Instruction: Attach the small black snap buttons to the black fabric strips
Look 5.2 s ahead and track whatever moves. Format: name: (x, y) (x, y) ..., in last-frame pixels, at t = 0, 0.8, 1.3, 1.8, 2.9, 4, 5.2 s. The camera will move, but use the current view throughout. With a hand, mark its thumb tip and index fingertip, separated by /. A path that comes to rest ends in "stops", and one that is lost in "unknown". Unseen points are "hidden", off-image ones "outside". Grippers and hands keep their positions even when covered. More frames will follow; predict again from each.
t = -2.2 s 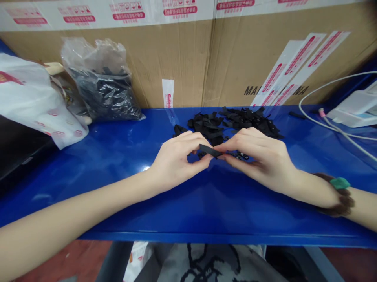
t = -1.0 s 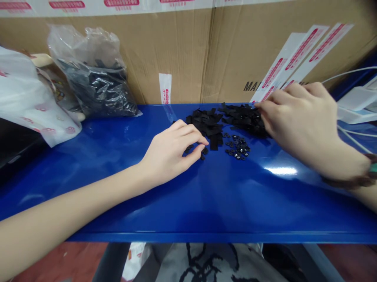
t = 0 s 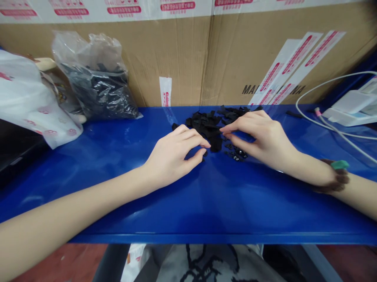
left hand: (203, 150)/(207, 149) (213, 158)/(208, 154) (211, 157)/(208, 157) (208, 153)/(210, 151) (208, 153)/(206, 144) (206, 149)/(208, 148) (205, 151)/(216, 142)
right hand: (228, 137)/(221, 134) (221, 149)/(214, 148) (219, 157)/(211, 153) (251, 115)/(255, 112) (224, 146)/(221, 137) (232, 142)/(226, 132) (225, 152)/(223, 152)

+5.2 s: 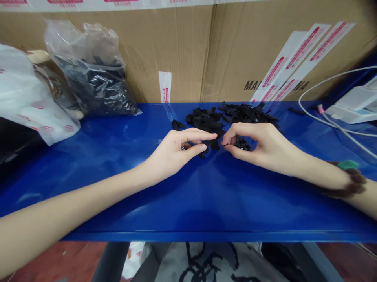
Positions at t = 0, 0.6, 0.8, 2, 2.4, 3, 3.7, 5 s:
black fabric strip: hidden hidden hidden (240, 130) (233, 142) (228, 147) (224, 160) (222, 161)
left hand: (206, 147)/(218, 138) (213, 156)/(229, 139) (212, 156)/(229, 139) (204, 158)/(203, 150) (201, 151)/(199, 152) (200, 150)/(201, 153) (201, 150)/(200, 151) (204, 158)/(202, 161)
right hand: (228, 148)/(225, 148) (218, 154)/(222, 154) (218, 152)/(221, 153) (223, 139)/(223, 135) (218, 150)/(217, 147) (215, 155)/(213, 152) (216, 169)/(211, 167) (216, 170)/(211, 168)

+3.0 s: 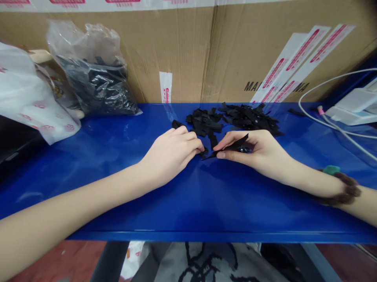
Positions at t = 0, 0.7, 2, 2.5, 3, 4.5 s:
black fabric strip: (229, 147) (224, 160) (222, 161) (225, 158) (228, 160) (231, 144)
left hand: (200, 150)/(201, 153) (202, 150)/(201, 152) (204, 159)/(202, 161) (202, 156)/(201, 157) (209, 155)/(207, 159) (211, 153)/(210, 156)
right hand: (216, 155)/(213, 153) (216, 170)/(211, 167) (217, 170)/(212, 168) (216, 168)/(213, 165) (218, 167)/(215, 165) (221, 156)/(222, 156)

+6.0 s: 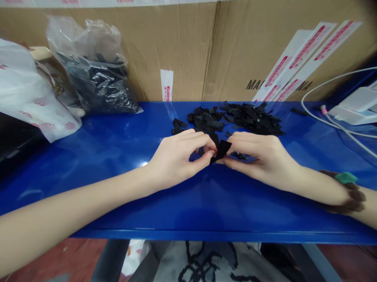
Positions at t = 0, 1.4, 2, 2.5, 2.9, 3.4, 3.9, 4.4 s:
pile of plain black fabric strips: (206, 121) (206, 121) (206, 121) (206, 121) (206, 121) (204, 121) (207, 127) (207, 128)
left hand: (211, 152)/(210, 156) (209, 147)/(209, 152) (205, 144)/(207, 140) (201, 139)/(202, 131) (197, 118)/(197, 113) (201, 94)/(204, 110) (194, 94)/(199, 107) (187, 109)/(187, 111)
right hand: (222, 161)/(230, 164) (223, 152)/(216, 144) (221, 155)/(212, 149) (218, 156)/(209, 135) (228, 130)/(217, 118) (212, 107)/(210, 115) (225, 106)/(215, 109) (236, 131)/(229, 126)

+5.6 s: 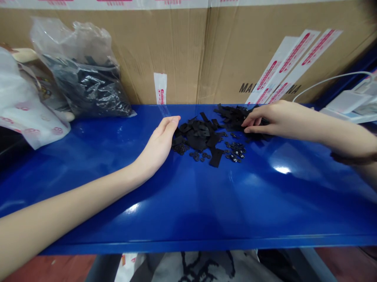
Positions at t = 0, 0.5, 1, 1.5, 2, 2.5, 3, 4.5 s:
left hand: (177, 117)/(183, 120) (178, 117)/(184, 121) (178, 118)/(185, 122) (180, 119)/(186, 123) (183, 119)/(189, 126) (182, 121)/(188, 126) (182, 122)/(189, 127) (182, 139)/(191, 127)
right hand: (248, 129)/(244, 129) (257, 121)/(253, 125) (255, 127)/(254, 128) (261, 132)/(260, 135) (270, 130)/(267, 135) (234, 117)/(222, 127) (237, 116)/(223, 128) (240, 143)/(224, 140)

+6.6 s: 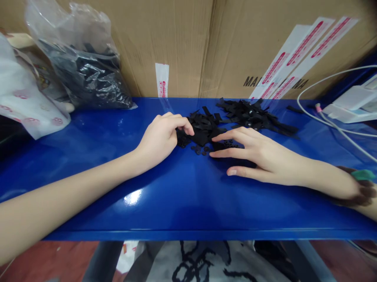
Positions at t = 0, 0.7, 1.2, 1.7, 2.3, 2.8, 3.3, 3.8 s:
left hand: (169, 133)/(190, 136) (182, 139)/(198, 152) (188, 138)/(204, 143) (179, 135)/(198, 122) (176, 133)/(194, 130) (172, 126)/(182, 127) (170, 126)/(181, 125) (175, 134)/(182, 127)
right hand: (228, 173)/(211, 157) (233, 168)/(220, 162) (230, 164)/(217, 150) (217, 163)/(207, 144) (208, 159)/(199, 138) (203, 161)/(196, 133) (201, 167)/(189, 139) (193, 155)/(183, 137)

